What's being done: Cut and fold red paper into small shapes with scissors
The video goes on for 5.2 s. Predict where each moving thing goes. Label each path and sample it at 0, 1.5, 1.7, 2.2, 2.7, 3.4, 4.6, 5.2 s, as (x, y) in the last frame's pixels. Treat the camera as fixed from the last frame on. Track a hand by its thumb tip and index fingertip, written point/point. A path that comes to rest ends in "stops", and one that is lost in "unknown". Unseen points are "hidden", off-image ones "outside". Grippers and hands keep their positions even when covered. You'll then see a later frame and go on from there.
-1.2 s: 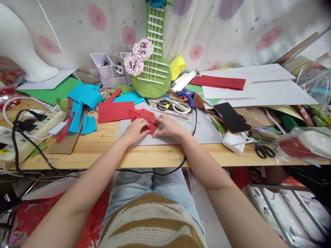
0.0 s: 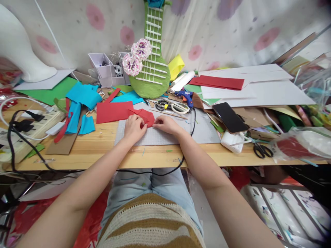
left hand: (145, 124)/(143, 126) (147, 124)/(151, 122) (148, 124)/(151, 122) (145, 126)/(151, 122) (145, 127)/(150, 121) (144, 129)/(150, 121) (131, 115)/(134, 115) (135, 125)/(137, 125)
right hand: (153, 126)/(155, 126) (156, 122)/(158, 122) (150, 125)/(155, 120) (153, 126)/(157, 119) (146, 126)/(153, 117) (155, 126)/(158, 114) (151, 129)/(151, 127) (155, 126)/(152, 122)

